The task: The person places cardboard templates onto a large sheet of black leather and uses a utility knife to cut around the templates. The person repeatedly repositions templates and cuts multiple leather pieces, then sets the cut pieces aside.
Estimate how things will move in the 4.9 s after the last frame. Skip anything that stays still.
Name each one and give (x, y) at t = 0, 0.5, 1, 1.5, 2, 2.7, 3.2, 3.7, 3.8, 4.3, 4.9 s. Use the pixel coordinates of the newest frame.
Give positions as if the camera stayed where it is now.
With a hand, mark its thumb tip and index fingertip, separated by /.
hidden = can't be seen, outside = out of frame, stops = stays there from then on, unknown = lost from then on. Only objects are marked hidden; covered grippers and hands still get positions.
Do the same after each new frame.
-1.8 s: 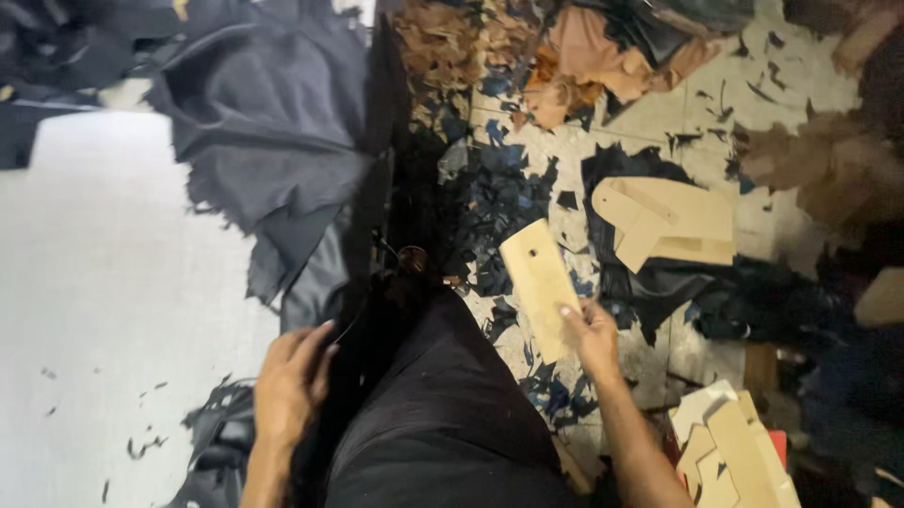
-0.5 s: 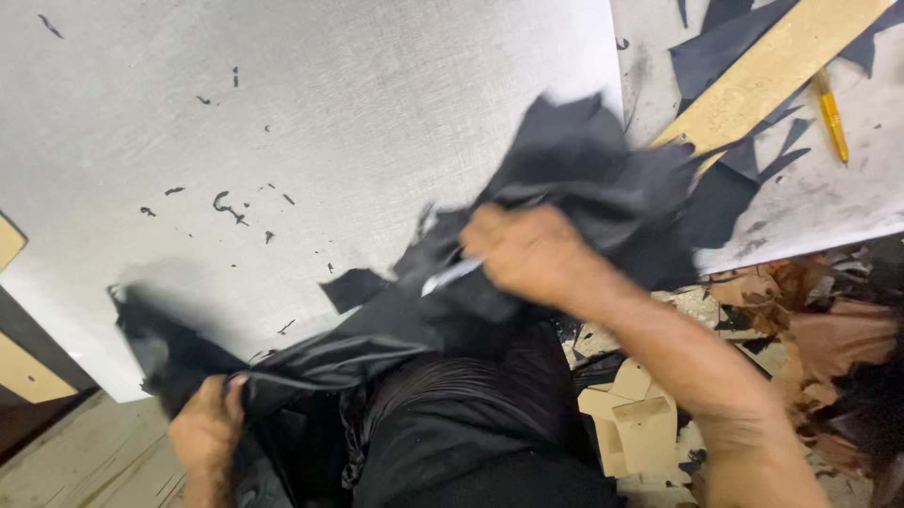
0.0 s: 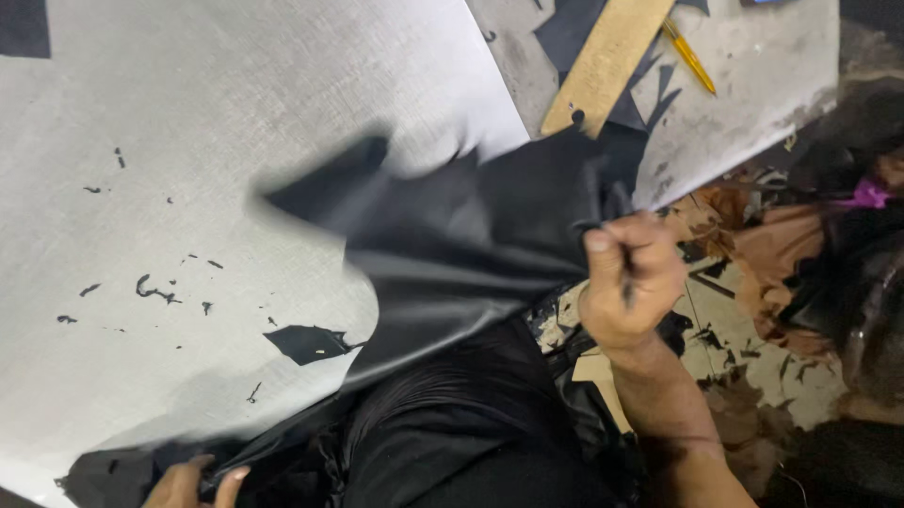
large black leather sheet: (466, 247) (197, 293) (250, 255) (410, 273) (387, 291) (429, 305) (436, 304) (262, 282) (277, 278) (275, 272) (243, 283)
silver utility knife: (261, 342) (171, 378) (340, 276) (605, 321) (495, 202) (526, 204) (518, 200) (329, 248) (301, 255) (366, 206) (317, 250)
right hand: (587, 240)/(600, 242) (321, 256)/(276, 240) (426, 226)/(442, 221) (621, 305)/(630, 292) (433, 192)/(456, 194) (453, 194)/(476, 193) (462, 194)/(474, 184) (420, 186)/(422, 171) (408, 181)/(412, 169) (441, 142)/(463, 130) (409, 172)/(422, 173)

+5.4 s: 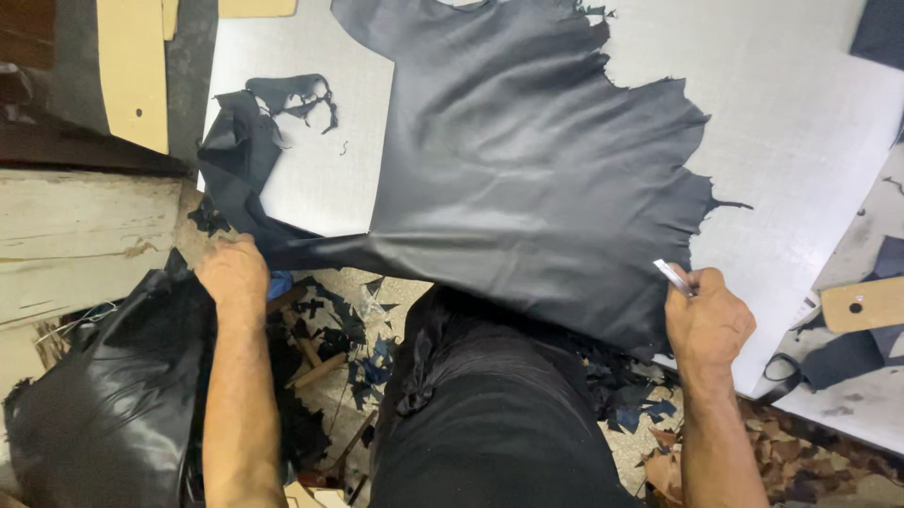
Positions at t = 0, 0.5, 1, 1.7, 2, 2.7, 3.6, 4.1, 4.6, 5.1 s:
large black leather sheet: (523, 176) (516, 183) (555, 216) (535, 229) (552, 230) (554, 216) (543, 200) (517, 197) (526, 185) (526, 185)
silver utility knife: (675, 278) (818, 263) stops
left hand: (258, 244)/(247, 243) (475, 208)/(473, 188) (389, 46)/(357, 34) (371, 61)/(350, 60) (389, 66)/(379, 49) (503, 111)/(521, 50) (544, 268)/(559, 194) (559, 387)/(609, 349) (416, 241)/(395, 185) (423, 222)/(401, 167)
right hand: (677, 273)/(695, 286) (499, 299)/(516, 254) (454, 322)/(453, 273) (571, 118)/(601, 65) (599, 122)/(618, 78) (509, 178)/(519, 145) (655, 205)/(717, 169) (764, 216)/(745, 169) (718, 214)/(703, 189) (655, 190)/(696, 168)

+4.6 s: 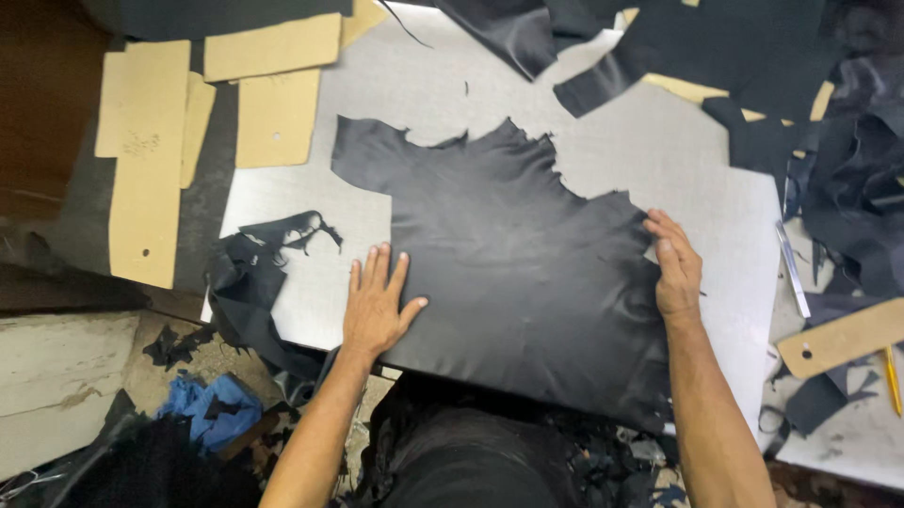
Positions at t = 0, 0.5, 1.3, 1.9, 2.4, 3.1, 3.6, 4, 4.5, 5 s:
large black leather sheet: (516, 268) (516, 268) (516, 268) (516, 268) (516, 268) (494, 257) (497, 258) (490, 248) (551, 309) (551, 309)
pointed cardboard template with curved edge: (277, 119) (277, 119) (277, 119) (277, 119) (269, 64) (195, 131) (300, 204) (280, 196) (445, 290) (424, 279)
broad matte black leather panel: (233, 14) (233, 14) outside outside outside hidden hidden hidden hidden hidden
plain rectangular cardboard strip: (271, 48) (271, 48) (211, 13) outside (238, 10) hidden hidden hidden hidden hidden
left hand: (424, 301)/(401, 254) (429, 283)/(405, 239) outside outside (271, 107)/(218, 68) (159, 182)/(155, 164) (272, 257)/(263, 237) (273, 260)/(261, 241) (409, 323)/(411, 308) (388, 333)/(389, 305)
right hand: (663, 239)/(647, 224) (611, 233)/(636, 213) (598, 235)/(623, 209) (612, 238)/(637, 209) (608, 245)/(643, 223) (629, 241)/(643, 223) (630, 234)/(632, 227) (592, 265)/(598, 255) (464, 350)/(496, 315) (456, 341)/(485, 304)

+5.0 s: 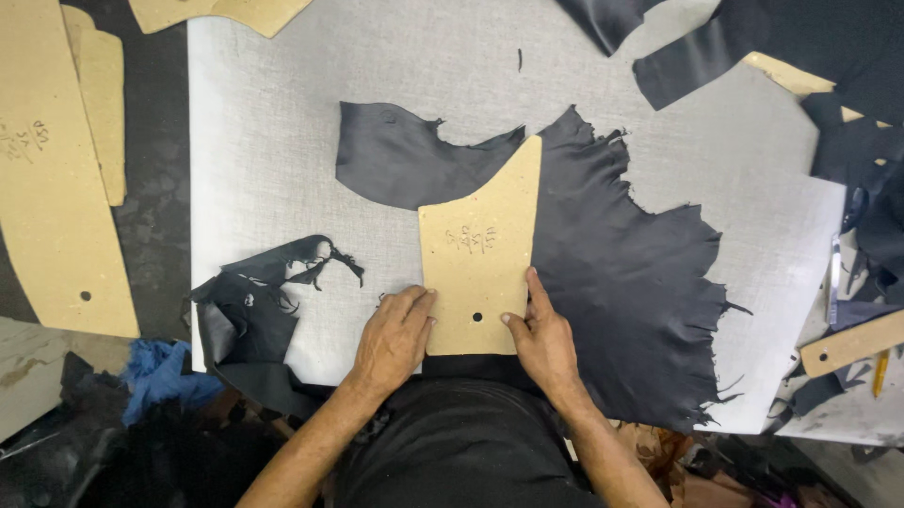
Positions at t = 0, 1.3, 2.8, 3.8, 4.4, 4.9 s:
silver utility knife: (835, 282) (835, 282) (509, 216) (509, 155) (539, 131) (554, 135)
pointed cardboard template with curved edge: (477, 258) (489, 228) (453, 246) stops
left hand: (433, 321)/(432, 288) (435, 322)/(439, 295) (531, 303)/(491, 248) (515, 280)/(488, 200) (489, 233)/(514, 156) (479, 230)/(507, 146)
right hand: (508, 320)/(538, 274) (518, 322)/(523, 295) (571, 214)/(540, 197) (571, 162)/(529, 144) (587, 156)/(560, 133) (597, 163)/(569, 132)

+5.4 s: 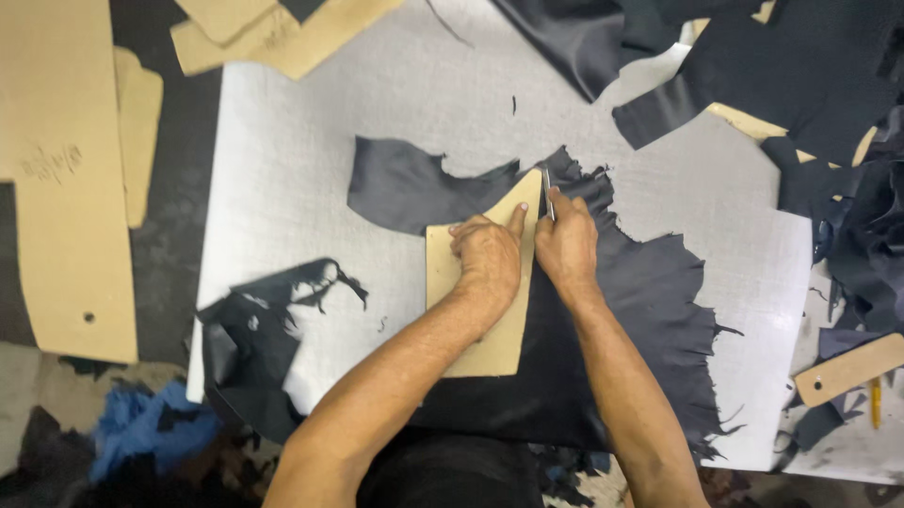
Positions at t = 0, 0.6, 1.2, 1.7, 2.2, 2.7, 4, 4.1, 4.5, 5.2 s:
silver utility knife: (548, 195) (548, 223) (514, 370) (436, 282) (435, 226) (449, 363) (552, 313) (628, 249) (705, 182) (705, 182)
pointed cardboard template with curved edge: (477, 282) (477, 282) (477, 282) (477, 282) (477, 282) (477, 282) (477, 282) (477, 282) (472, 162) (509, 218)
glossy folded black leather piece: (579, 40) (579, 40) (579, 40) (579, 40) (579, 40) (579, 40) (579, 40) (579, 40) outside outside
left hand: (489, 249)/(520, 200) (508, 279)/(528, 190) (498, 260)/(513, 203) (462, 278)/(482, 237) (441, 279)/(462, 235) (478, 271)/(512, 226) (497, 283)/(517, 192) (497, 278)/(518, 190) (440, 147)/(439, 111) (480, 184)/(481, 172)
right hand: (549, 219)/(552, 189) (543, 263)/(550, 231) (508, 404)/(517, 374) (415, 321)/(431, 289) (419, 255)/(431, 226) (447, 396)/(446, 367) (588, 307)/(593, 281) (640, 266)/(653, 246) (677, 39)/(717, 1) outside

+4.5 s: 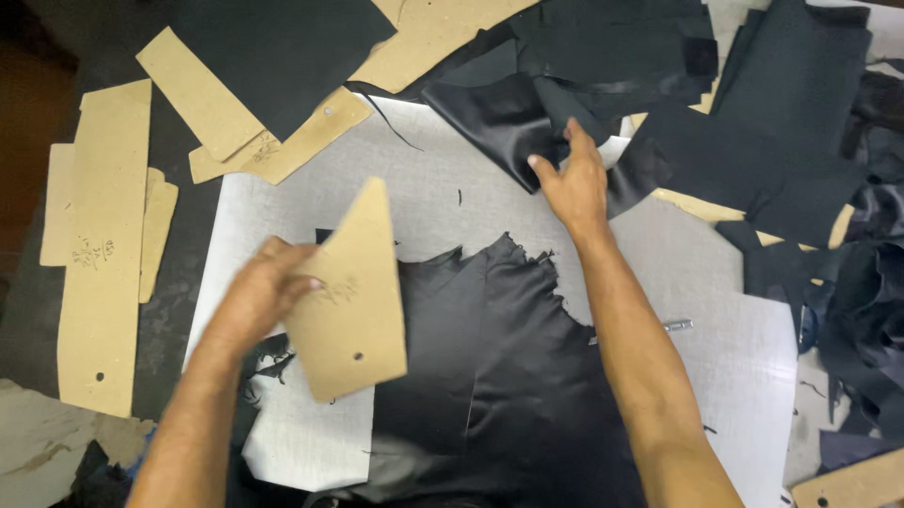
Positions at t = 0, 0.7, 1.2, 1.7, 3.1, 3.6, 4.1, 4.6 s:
pointed cardboard template with curved edge: (346, 301) (404, 359) (417, 359) (424, 369) (106, 280) (132, 245) (153, 265) hidden
glossy folded black leather piece: (501, 124) (458, 90) (457, 74) (405, 150) (382, 196) (366, 238) hidden hidden
pointed black leather piece with curved edge: (424, 374) hidden hidden hidden (31, 235) (117, 247) (106, 258) (124, 294)
small curved black leather offcut: (353, 279) (353, 279) (353, 279) (353, 279) (353, 279) (353, 279) (353, 279) (446, 357)
left hand: (321, 287)/(321, 255) (374, 312)/(378, 299) (423, 323)/(389, 278) (410, 334)/(409, 321) (91, 300)/(89, 276) (184, 305)/(169, 278) (192, 301)/(177, 275) (385, 385)/(382, 380)
right hand: (531, 166)/(558, 132) (511, 103)/(524, 73) (495, 159)/(523, 130) (430, 235)/(424, 233) (410, 294)/(386, 281) (396, 318)/(391, 300) (402, 164)/(387, 146) (463, 390)/(468, 382)

